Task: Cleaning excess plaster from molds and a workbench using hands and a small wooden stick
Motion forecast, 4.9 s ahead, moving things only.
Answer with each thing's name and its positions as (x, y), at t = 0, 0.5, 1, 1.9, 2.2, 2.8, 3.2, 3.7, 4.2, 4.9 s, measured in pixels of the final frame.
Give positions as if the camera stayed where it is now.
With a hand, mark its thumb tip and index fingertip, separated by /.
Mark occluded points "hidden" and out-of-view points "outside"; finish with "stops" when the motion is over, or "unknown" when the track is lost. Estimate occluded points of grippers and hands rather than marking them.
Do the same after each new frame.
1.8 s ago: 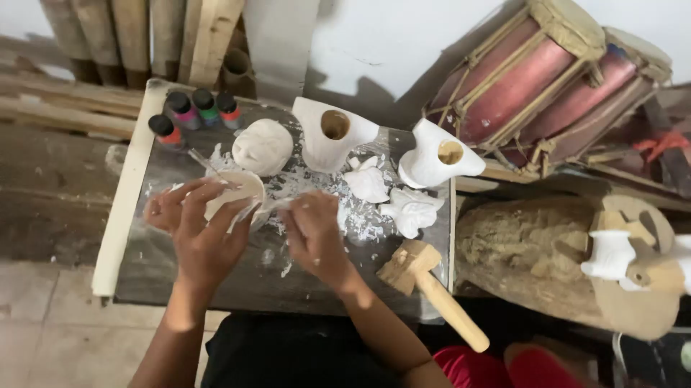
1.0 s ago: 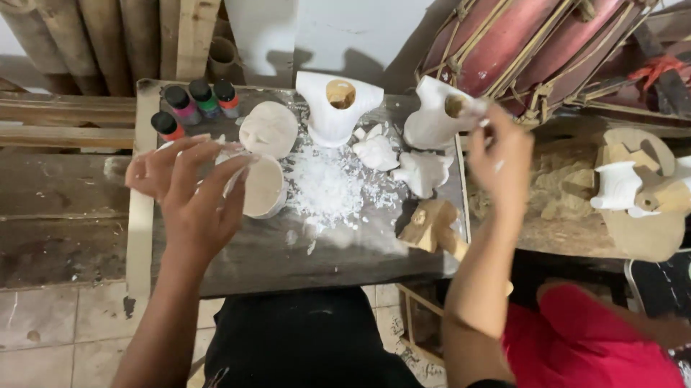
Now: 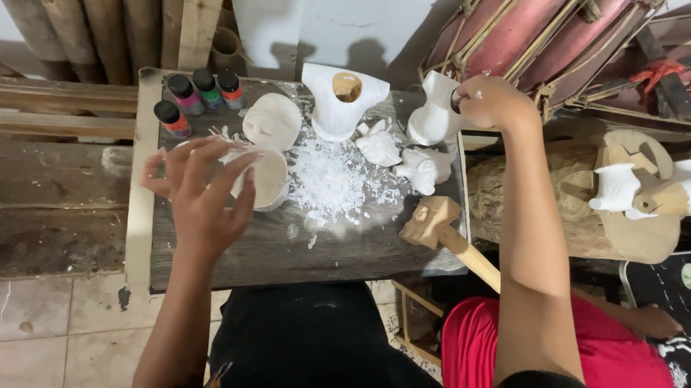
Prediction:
white puppet torso with a neck hole: (441, 108) (440, 114) (440, 112) (380, 159) (346, 166) (347, 177) stops
white puppet torso with a neck hole: (341, 99) (341, 99) (341, 99) (341, 99) (341, 99) (341, 99) (334, 100) (334, 99) (336, 102) (405, 82)
left hand: (247, 164)/(254, 153) (301, 168)/(309, 164) (386, 161)/(398, 156) (318, 138)/(330, 132) (319, 144)/(329, 135) (313, 144)/(314, 137) (320, 159)/(321, 149) (301, 154)/(305, 152) (305, 155)/(306, 142) (300, 145)/(305, 142)
right hand: (474, 104)/(479, 109) (458, 117)/(450, 107) (462, 115)/(448, 102) (403, 148)/(379, 135) (364, 169)/(346, 160) (373, 153)/(359, 154) (357, 103)/(351, 106) (361, 93)/(366, 102) (358, 103)/(354, 104) (438, 77)/(420, 81)

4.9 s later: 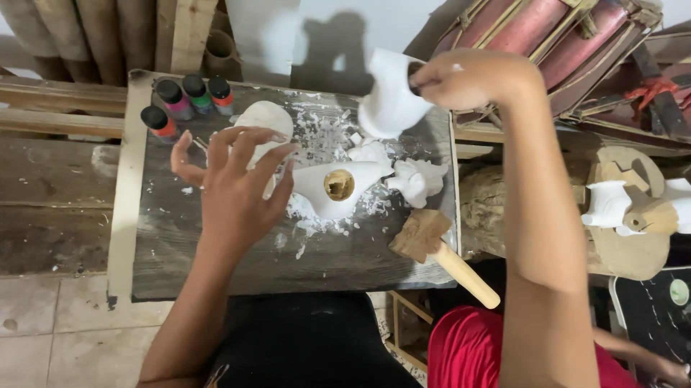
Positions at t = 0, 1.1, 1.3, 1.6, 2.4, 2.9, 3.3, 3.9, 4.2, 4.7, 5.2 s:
white puppet torso with a neck hole: (336, 189) (336, 189) (336, 189) (336, 189) (328, 189) (339, 155) (327, 109) (329, 94) stops
white puppet torso with a neck hole: (397, 95) (436, 109) (440, 110) (450, 107) stops
left hand: (286, 157)/(292, 155) (300, 163)/(308, 158) (297, 162)/(300, 164) (294, 166)/(298, 165) (268, 173)/(267, 163) (250, 179)/(252, 166) (243, 172)/(242, 161) (241, 162)/(243, 148) (247, 161)/(248, 149) (241, 166)/(246, 158) (249, 167)/(252, 159)
right hand: (429, 92)/(412, 94) (483, 100)/(492, 102) (488, 102)/(457, 111) (365, 185)/(362, 198) (350, 193)/(360, 195) (363, 158)/(352, 162) (345, 117)/(341, 113) (341, 91)/(339, 90) (350, 89)/(346, 92) (349, 82)/(343, 93) (349, 92)/(348, 96)

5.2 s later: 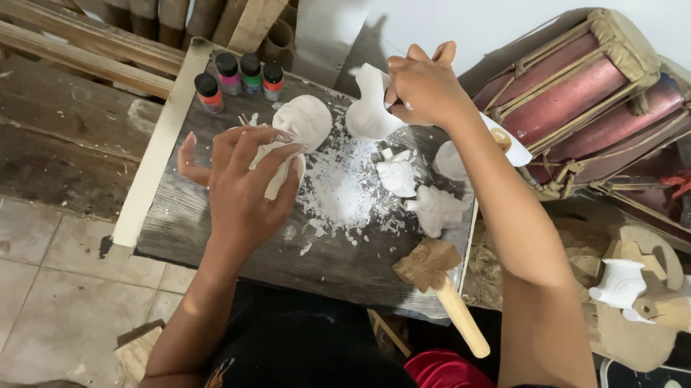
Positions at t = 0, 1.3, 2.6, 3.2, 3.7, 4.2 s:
white puppet torso with a neck hole: (377, 107) (379, 121) stops
thin white-coated stick: hidden hidden (292, 185) (287, 186) (359, 188) (417, 152)
left hand: (293, 156)/(299, 149) (307, 168)/(308, 160) (243, 171)/(239, 179) (236, 164)/(229, 169) (244, 163)/(240, 174) (267, 163)/(260, 172)
right hand: (397, 110)/(395, 113) (393, 117)/(396, 122) (290, 189)/(301, 200) (298, 187)/(295, 185) (397, 200)/(395, 202) (457, 173)/(457, 173)

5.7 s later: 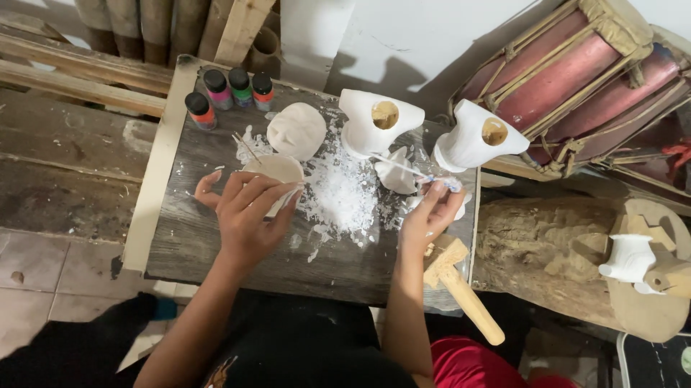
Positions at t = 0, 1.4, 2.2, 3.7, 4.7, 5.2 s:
thin white-coated stick: (411, 169) (429, 160) (424, 158) (401, 162) (400, 159) (398, 179)
left hand: (302, 186)/(300, 186) (301, 190)/(299, 192) (303, 192)/(306, 193) (272, 199)/(276, 200) (265, 198)/(268, 195) (263, 199)/(266, 196)
right hand: (443, 186)/(444, 183) (463, 177)/(463, 171) (452, 171)/(455, 166) (424, 185)/(431, 180) (419, 181)/(424, 176) (418, 200)/(426, 197)

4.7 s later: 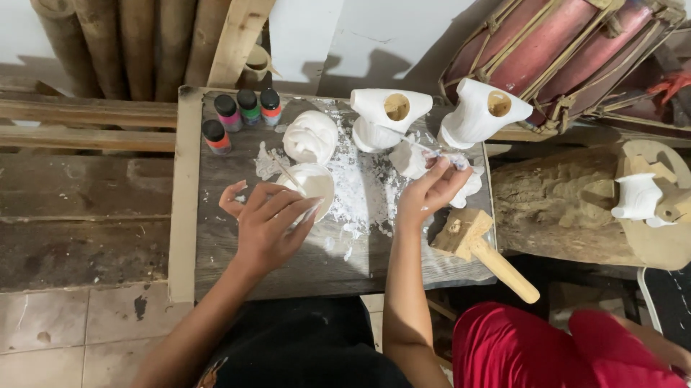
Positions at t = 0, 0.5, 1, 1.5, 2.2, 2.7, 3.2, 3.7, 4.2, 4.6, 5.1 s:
thin white-coated stick: (421, 147) (420, 166) (430, 160) (433, 144) (434, 153) (431, 158) (428, 162) (428, 164) (429, 170) (463, 154) (476, 123)
left hand: (317, 207)/(321, 203) (315, 208)/(319, 204) (319, 208)/(321, 205) (330, 208)/(329, 208) (337, 209)/(335, 208) (346, 207)/(345, 206) (339, 206)/(337, 207) (353, 209)/(354, 209) (352, 211)/(357, 210) (371, 211)/(372, 221) (373, 208)/(373, 213)
right hand: (443, 163)/(448, 157) (443, 182)/(449, 177) (454, 172)/(450, 176) (465, 156)/(462, 157) (465, 166)/(462, 167) (460, 173)/(464, 172) (449, 174)/(452, 174) (449, 179)/(451, 178) (447, 184)/(445, 184) (495, 170)/(497, 169) (503, 139)/(499, 136)

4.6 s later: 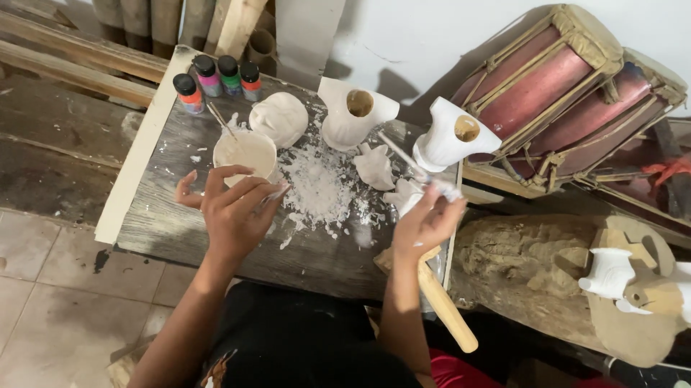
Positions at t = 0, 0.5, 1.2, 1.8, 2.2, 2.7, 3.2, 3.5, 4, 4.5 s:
thin white-coated stick: (409, 162) (430, 135) (428, 136) (416, 150) (275, 172) (257, 160) (327, 164) (366, 126) (356, 118) (364, 138)
left hand: (283, 180)/(280, 190) (292, 182)/(289, 187) (282, 176)/(279, 183) (246, 161)/(246, 163) (220, 147)/(222, 150) (205, 152)/(203, 159) (199, 140)/(200, 142) (200, 141)/(197, 139) (194, 137)/(188, 132) (196, 138)/(191, 132)
right hand: (437, 185)/(439, 184) (453, 156)/(450, 153) (452, 155)/(448, 154) (441, 172)/(440, 170) (301, 179)/(296, 178) (242, 164)/(252, 174) (363, 172)/(360, 169) (411, 148)/(409, 145) (386, 129)/(387, 128) (383, 165)/(382, 169)

